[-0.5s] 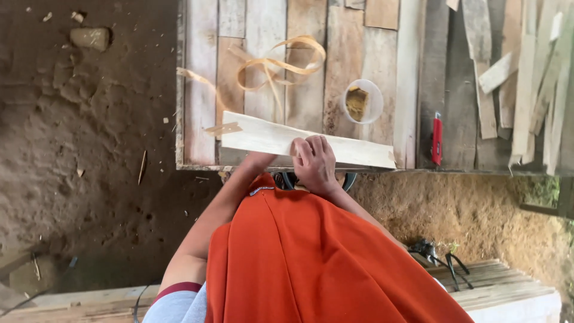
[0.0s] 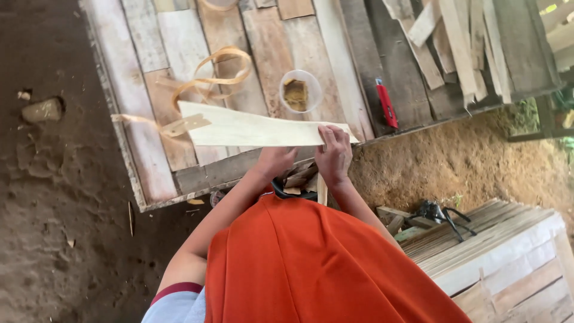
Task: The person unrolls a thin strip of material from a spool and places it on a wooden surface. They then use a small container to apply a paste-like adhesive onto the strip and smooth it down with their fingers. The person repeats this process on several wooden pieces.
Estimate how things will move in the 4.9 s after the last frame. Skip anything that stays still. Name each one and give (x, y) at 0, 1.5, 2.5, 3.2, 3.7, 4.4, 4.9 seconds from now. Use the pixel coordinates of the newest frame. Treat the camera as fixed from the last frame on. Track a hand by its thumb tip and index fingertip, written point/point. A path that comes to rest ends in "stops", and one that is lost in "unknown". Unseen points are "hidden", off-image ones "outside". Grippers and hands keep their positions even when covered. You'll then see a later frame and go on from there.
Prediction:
long pale wood veneer strip: (274, 132) (451, 100) (309, 115) (290, 143) (294, 145) (292, 167) (294, 167)
short scrap of brown tape: (184, 126) hidden (405, 89) (399, 142) (394, 184) hidden hidden
left hand: (302, 145)/(300, 131) (335, 119)/(342, 107) (221, 141)/(227, 134) (183, 134)/(182, 122) (216, 134)/(218, 113) (262, 140)/(268, 137) (258, 140)/(265, 138)
right hand: (322, 144)/(320, 128) (392, 119)/(394, 112) (267, 128)/(266, 123) (264, 192)/(254, 192) (256, 154)/(246, 119) (229, 119)/(225, 103) (227, 122)/(231, 122)

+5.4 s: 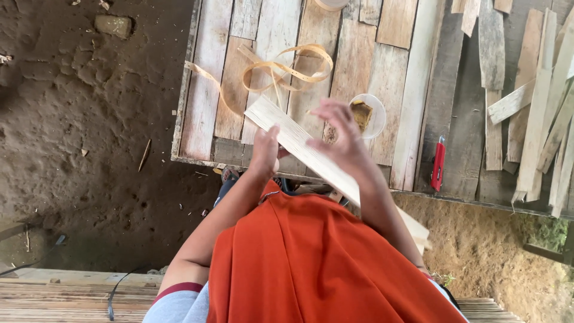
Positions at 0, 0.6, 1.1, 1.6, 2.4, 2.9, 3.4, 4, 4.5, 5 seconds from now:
long pale wood veneer strip: (335, 173) (343, 138) (289, 113) (299, 132) (227, 107) (240, 105) (261, 109) (298, 138) (305, 156) (300, 158)
short scrap of brown tape: (423, 243) (462, 158) (435, 164) (412, 170) (390, 102) (370, 98) (366, 108) (323, 112) (318, 130) (322, 129)
left hand: (279, 121)/(275, 124) (266, 117)/(262, 116) (254, 112)/(249, 115) (256, 130)/(252, 128) (198, 112)/(195, 107) (205, 108)/(208, 108) (230, 105)/(237, 111) (247, 143)/(243, 139) (203, 152)/(210, 136) (220, 146)/(221, 136)
right hand: (304, 142)/(309, 112) (315, 136)/(304, 119) (302, 119)/(300, 90) (310, 120)/(313, 93) (367, 114)/(397, 98) (363, 119)/(378, 99) (374, 106)/(379, 98) (320, 113)/(333, 95) (313, 134)/(327, 113) (309, 142)/(318, 122)

